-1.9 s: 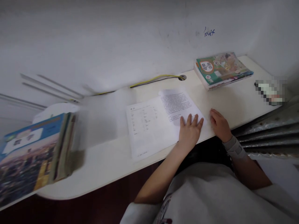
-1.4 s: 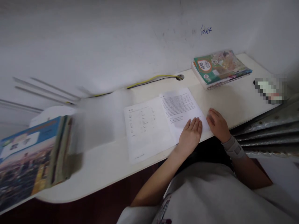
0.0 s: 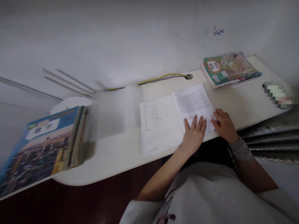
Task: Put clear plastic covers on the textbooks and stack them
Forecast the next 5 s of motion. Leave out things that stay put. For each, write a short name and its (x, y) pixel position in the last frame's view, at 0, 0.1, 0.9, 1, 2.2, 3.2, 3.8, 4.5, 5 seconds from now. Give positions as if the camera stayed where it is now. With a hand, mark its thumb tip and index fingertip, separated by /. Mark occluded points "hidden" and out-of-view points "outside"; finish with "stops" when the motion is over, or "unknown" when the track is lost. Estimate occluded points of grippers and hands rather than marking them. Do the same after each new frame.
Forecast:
blue physics textbook: (178, 120) (178, 120) (177, 121) (178, 121) (179, 121) (183, 120) (185, 120) (186, 119) (197, 116)
clear plastic book cover: (175, 122) (175, 122) (173, 123) (175, 123) (175, 122) (179, 122) (182, 122) (183, 121) (187, 119)
left hand: (204, 132)/(207, 122) (205, 135)/(205, 122) (142, 135)/(131, 127) (143, 135)/(135, 127) (140, 135)/(131, 124) (150, 134)/(141, 124) (153, 132)/(148, 124) unknown
right hand: (212, 120)/(211, 113) (212, 121)/(210, 115) (200, 125)/(199, 117) (201, 125)/(200, 116) (189, 125)/(189, 112) (191, 124)/(195, 109) (192, 129)/(194, 114) (189, 133)/(188, 117) (221, 103)/(210, 106)

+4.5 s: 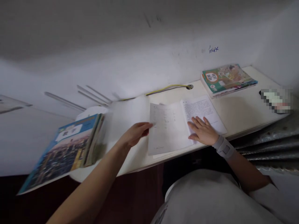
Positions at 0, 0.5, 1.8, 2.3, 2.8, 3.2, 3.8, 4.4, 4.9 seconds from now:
blue physics textbook: (185, 124) (195, 121) (191, 120) (201, 115) (201, 119) (198, 118) (195, 119) stops
right hand: (188, 138)/(188, 123) (217, 108)/(208, 111) (188, 141)/(180, 130) (192, 128)/(191, 108) (187, 132)/(185, 118) (175, 136)/(175, 124) (171, 137)/(170, 127) (173, 109)/(174, 97) (174, 110)/(175, 101)

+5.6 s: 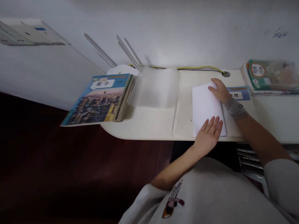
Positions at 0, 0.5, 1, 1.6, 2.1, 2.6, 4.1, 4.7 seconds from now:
blue physics textbook: (222, 111) (221, 112) (219, 112) (218, 113) (220, 112) (239, 114) (218, 125) (217, 120)
clear plastic book cover: (207, 113) (207, 113) (207, 113) (207, 113) (203, 110) (232, 107) (218, 123) (217, 117)
left hand: (218, 134)/(222, 123) (210, 131)/(214, 120) (205, 131)/(207, 122) (206, 134)/(204, 123) (169, 115)/(176, 114) (233, 99)/(227, 84) (192, 114)/(189, 113) (196, 96)/(196, 96)
right hand: (208, 87)/(210, 80) (210, 98)/(211, 85) (207, 101)/(207, 89) (203, 103)/(206, 92) (207, 107)/(210, 95) (226, 131)/(225, 111) (229, 101)/(228, 101) (242, 103)/(243, 105)

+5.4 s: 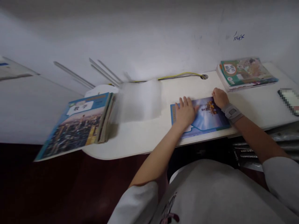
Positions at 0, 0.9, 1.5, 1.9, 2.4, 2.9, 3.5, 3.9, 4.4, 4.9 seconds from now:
left hand: (195, 105)/(187, 98) (185, 111)/(179, 104) (192, 118)/(187, 108) (187, 112)/(184, 106) (180, 108)/(179, 102) (175, 106)/(170, 107) (169, 104)/(168, 99) (175, 105)/(169, 93) (174, 105)/(175, 99) (175, 101)/(173, 103)
right hand: (214, 93)/(213, 94) (211, 106)/(213, 98) (201, 117)/(201, 107) (204, 107)/(206, 100) (207, 104)/(205, 99) (208, 102)/(206, 101) (208, 102)/(206, 101) (208, 102)/(205, 99) (208, 99)/(206, 95) (216, 92)/(220, 97)

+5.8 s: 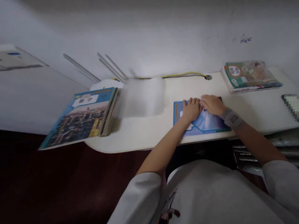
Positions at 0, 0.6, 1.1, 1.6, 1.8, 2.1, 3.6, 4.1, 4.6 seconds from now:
blue physics textbook: (201, 116) (201, 117) (201, 116) (199, 117) (199, 115) (211, 93) (250, 73) (248, 75) (248, 75)
clear plastic book cover: (201, 116) (201, 117) (201, 116) (199, 117) (199, 115) (211, 93) (250, 73) (248, 75) (248, 75)
left hand: (202, 106)/(200, 100) (184, 102)/(181, 101) (180, 97)/(176, 105) (178, 126)/(177, 114) (177, 125)/(175, 111) (187, 98)/(182, 82) (228, 83)/(227, 75) (156, 106)/(152, 104) (168, 97)/(173, 101)
right hand: (202, 102)/(204, 99) (208, 108)/(208, 99) (207, 107)/(208, 99) (206, 107)/(207, 99) (212, 103)/(210, 99) (233, 95)/(227, 99) (224, 100)/(221, 101) (223, 104)/(221, 105) (195, 121)/(196, 107)

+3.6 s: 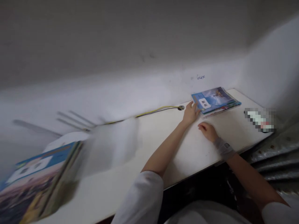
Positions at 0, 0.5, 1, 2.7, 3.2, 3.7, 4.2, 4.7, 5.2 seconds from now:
clear plastic book cover: (111, 144) (112, 146) (107, 150) (157, 147) (157, 147) (157, 147) hidden hidden hidden
math textbook with cityscape cover: (30, 187) (30, 187) (30, 187) (30, 198) (81, 180) (121, 166) (153, 155) (154, 157) (157, 155)
left hand: (199, 110)/(196, 104) (130, 151)/(126, 149) (134, 145)/(142, 146) (46, 200)/(48, 196) unknown
right hand: (200, 126)/(198, 128) (199, 131)/(198, 132) (172, 160)/(170, 144) unknown

